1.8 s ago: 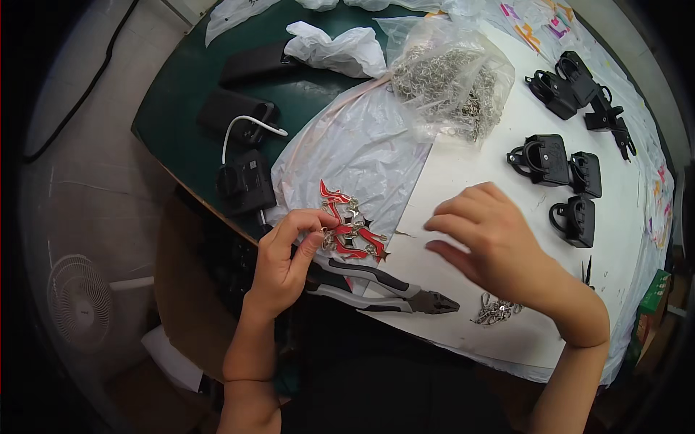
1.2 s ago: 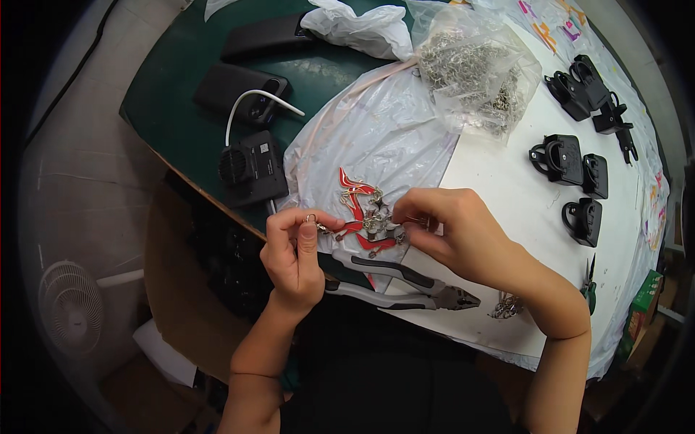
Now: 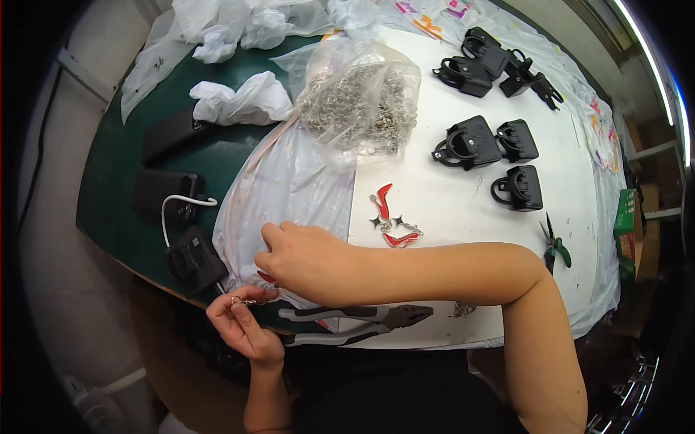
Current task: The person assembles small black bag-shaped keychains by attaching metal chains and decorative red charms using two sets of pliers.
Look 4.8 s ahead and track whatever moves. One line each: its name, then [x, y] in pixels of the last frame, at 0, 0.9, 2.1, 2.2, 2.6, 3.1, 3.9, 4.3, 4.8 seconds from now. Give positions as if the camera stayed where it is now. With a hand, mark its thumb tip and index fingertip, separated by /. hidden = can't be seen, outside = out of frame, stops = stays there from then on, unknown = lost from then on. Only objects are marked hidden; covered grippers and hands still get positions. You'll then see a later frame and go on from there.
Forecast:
mini black handbag: [517, 140] [518, 144] [493, 179] stops
mini black handbag: [464, 75] [464, 75] [445, 105] [448, 117] stops
mini black handbag: [516, 82] [516, 82] [504, 138] [519, 147] stops
mini black handbag: [491, 58] [491, 58] [491, 58] [491, 58] [478, 66] [516, 74] [508, 84] stops
mini black handbag: [477, 40] [477, 40] [477, 40] [477, 40] [477, 40] [499, 44] [488, 53] stops
mini black handbag: [517, 63] [517, 63] [517, 63] [517, 63] [517, 63] [511, 60] [504, 56] [505, 56] [542, 95]
bunch of red high-heel charms: [267, 277] [368, 266] stops
silver chain with clasp: [244, 302] [243, 279] [325, 178] [328, 178] [327, 179] [332, 179] [329, 182] [319, 181] [326, 160]
left hand: [233, 304]/[237, 296] [227, 274]/[235, 271] [315, 163]/[316, 168] [317, 161]/[318, 165] [319, 166]/[317, 170] [321, 164]/[321, 167] [321, 170]/[317, 173] [310, 169]/[312, 174] [312, 139]/[325, 145]
right hand: [288, 278]/[277, 262] [515, 133]/[515, 116] [470, 131]/[448, 101] [479, 93]/[461, 71] [458, 65]/[468, 36] [493, 60]/[499, 43] [494, 63]/[508, 45] [503, 45]/[512, 46] [547, 78]/[545, 85]

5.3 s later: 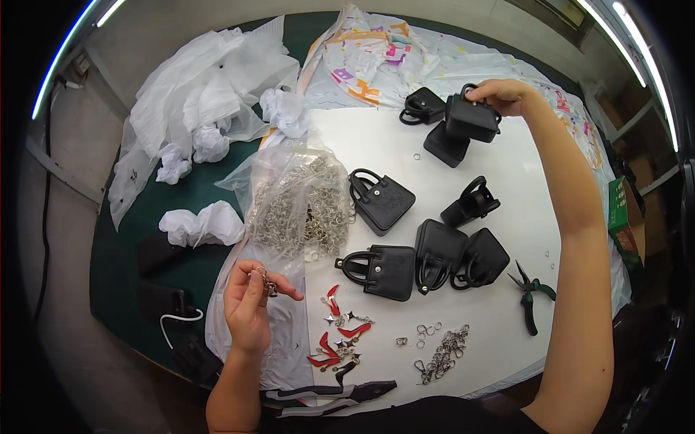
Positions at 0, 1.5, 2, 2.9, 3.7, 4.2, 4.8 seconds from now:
mini black handbag: [482, 259] [482, 259] [482, 259] [482, 259] [484, 294] [446, 371] [436, 377]
mini black handbag: [422, 106] [416, 114] [598, 244] hidden hidden hidden hidden
silver chain with clasp: [267, 284] [288, 287] [291, 299] [430, 383] [522, 301] [478, 368] hidden
left hand: [251, 268]/[265, 272] [279, 275]/[284, 277] [281, 287]/[288, 289] [422, 387]/[420, 382] [494, 276]/[488, 282] [460, 383]/[458, 319] [453, 398]/[455, 334]
right hand: [464, 96]/[463, 100] [399, 114]/[414, 89] [617, 251]/[613, 243] [436, 386]/[444, 380] [532, 284]/[527, 285] [482, 372]/[479, 367] [468, 375]/[472, 369]

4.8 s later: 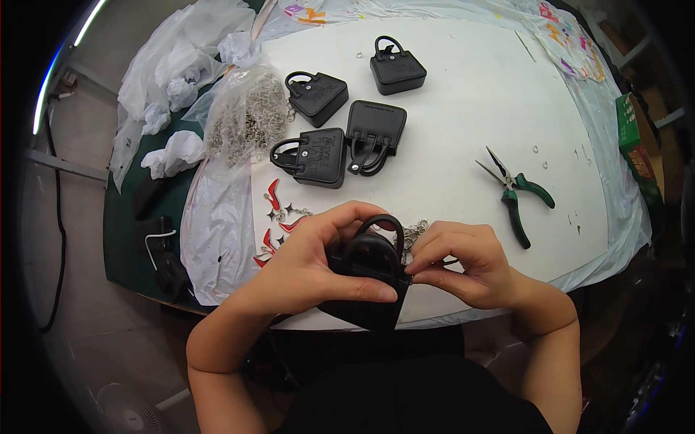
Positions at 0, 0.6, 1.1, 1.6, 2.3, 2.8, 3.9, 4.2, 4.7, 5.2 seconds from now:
grey-handled combination pliers: [298, 307] [290, 304] [256, 310] [294, 324] [286, 314] [281, 315] [282, 318] [285, 316] [260, 307] [223, 296]
green-handled needle-nose pliers: [513, 189] [513, 189] [513, 189] [513, 189] [519, 186] [512, 198] [408, 309] [410, 306] [425, 309] [478, 227]
mini black handbag: [367, 277] [384, 291] [349, 293] [338, 306] [335, 301] [329, 302] [307, 296] [312, 301] [340, 307] [365, 269]
silver chain with clasp: hidden hidden hidden [366, 324] [362, 303] [358, 308] [361, 304] hidden hidden hidden
left hand: [387, 308]/[391, 222] [313, 316]/[288, 290] [261, 331]/[248, 322] [269, 343]/[250, 325] [264, 327]/[248, 297] [269, 327]/[245, 296] [258, 320]/[233, 297] [260, 326]/[239, 295] [261, 321]/[239, 289] [322, 322]/[307, 284]
right hand: [412, 279]/[414, 270] [415, 286]/[421, 277] [377, 303]/[382, 299] [359, 327]/[363, 323] [513, 214]/[540, 169] [517, 222]/[521, 193] [426, 338]/[423, 282] [427, 326]/[426, 273] [444, 328]/[441, 279] [480, 255]/[485, 211]

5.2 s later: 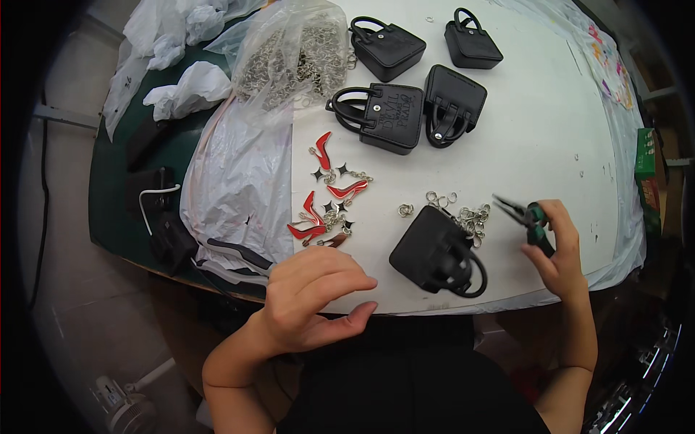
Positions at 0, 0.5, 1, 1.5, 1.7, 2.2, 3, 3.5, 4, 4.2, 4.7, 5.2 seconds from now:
green-handled needle-nose pliers: [532, 220] [520, 220] [544, 186] stops
mini black handbag: [437, 252] [451, 258] [385, 282] [388, 288] [388, 288] [388, 288] [388, 288] [388, 288] [374, 296] [375, 299] [381, 298] [391, 300]
high-heel charm with metal back: [338, 237] [338, 237] [338, 237] [338, 237] [333, 240] [318, 251] [338, 263] [427, 218] [445, 310] hidden hidden hidden
small silver jump ring: hidden hidden hidden [439, 204] [424, 219] [393, 245] [369, 245] [399, 234] [421, 331] [398, 320] [390, 274] [392, 278]
left hand: [372, 308]/[374, 267] [448, 296]/[462, 252] [373, 313]/[377, 272] [334, 258]/[324, 237] [330, 255]/[327, 241] [325, 255]/[318, 247] [339, 269]/[328, 261] [387, 336]/[379, 328] [348, 305]/[334, 278] [363, 286]/[360, 261] [382, 284]/[367, 257] [391, 296]/[375, 268]
right hand: [523, 247]/[536, 206] [505, 247]/[517, 208] [490, 220]/[490, 200] [453, 205]/[455, 197] [433, 224]/[432, 214] [408, 250]/[405, 239] [379, 251]/[379, 234] [400, 248]/[397, 229] [426, 338]/[419, 324] [405, 330]/[404, 320] [397, 278]/[393, 269] [396, 284]/[397, 273]

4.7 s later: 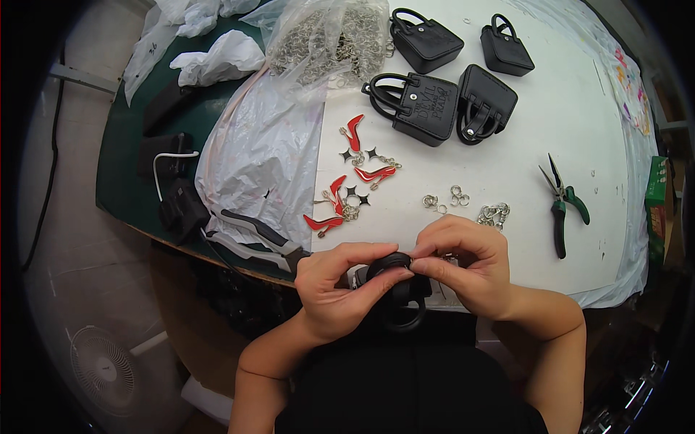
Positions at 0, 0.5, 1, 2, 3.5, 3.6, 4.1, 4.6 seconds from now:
grey-handled combination pliers: [264, 244] [264, 244] [264, 244] [289, 250] [357, 307] [357, 309] [348, 277] [334, 296]
green-handled needle-nose pliers: [561, 197] [561, 197] [561, 197] [561, 197] [561, 197] [561, 197] [562, 199] [512, 297]
mini black handbag: [397, 288] [408, 290] [396, 276] [421, 267] [413, 277] [412, 278] [418, 248] [404, 270]
high-heel charm with metal back: hidden hidden hidden hidden hidden hidden [447, 266] [443, 287]
small silver jump ring: [410, 264] [411, 268] [420, 285] [446, 299] [434, 316] [434, 317] [423, 281] [412, 305]
left hand: [401, 273]/[390, 243] [410, 286]/[399, 254] [404, 288]/[404, 269] [276, 269]/[261, 254] [302, 325]/[298, 300] [304, 326]/[298, 302] [310, 296]/[321, 255] [321, 301]/[299, 268]
right hand: [417, 268]/[415, 259] [415, 274]/[418, 263] [425, 295]/[427, 280] [450, 302]/[460, 290] [439, 322]/[447, 308] [441, 325]/[449, 311] [550, 231]/[579, 190] [507, 323]/[531, 259]

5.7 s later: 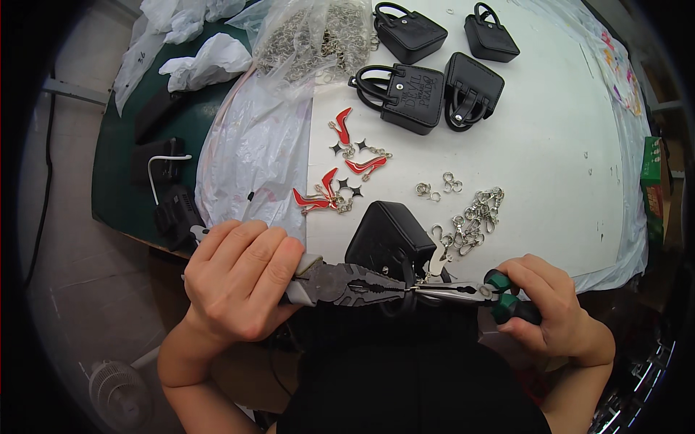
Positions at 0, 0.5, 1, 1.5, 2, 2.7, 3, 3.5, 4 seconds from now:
grey-handled combination pliers: [328, 283] [323, 267] [331, 257] stops
green-handled needle-nose pliers: [489, 293] [515, 285] [493, 287] [541, 182] stops
mini black handbag: [391, 247] [423, 253] [403, 292] [418, 296] [380, 320] hidden hidden hidden hidden
mini black handbag: [472, 89] [472, 89] [472, 89] [472, 89] [472, 89] [472, 89] [472, 89] [492, 120] [430, 207]
high-heel charm with metal back: [438, 264] [469, 256] [441, 244] [405, 227] [412, 249] hidden hidden hidden hidden
silver chain with clasp: hidden hidden hidden [379, 340] [342, 365] hidden hidden hidden hidden
small silver jump ring: [409, 290] [430, 296] hidden hidden hidden hidden hidden hidden hidden
left hand: [303, 290]/[288, 240] [324, 281]/[304, 250] [419, 333]/[427, 232] [422, 313]/[421, 212] [388, 328]/[395, 262] [269, 296]/[261, 251] [436, 157]/[457, 132] [473, 101]/[478, 66] [391, 245]/[434, 229]
right hand: [488, 336]/[500, 272] [508, 322]/[525, 258] [500, 310]/[502, 256] [475, 261]/[470, 228] [451, 235]/[426, 208] [458, 187]/[463, 181] [481, 182]/[487, 175] [503, 191]/[503, 181] [505, 184]/[497, 176]

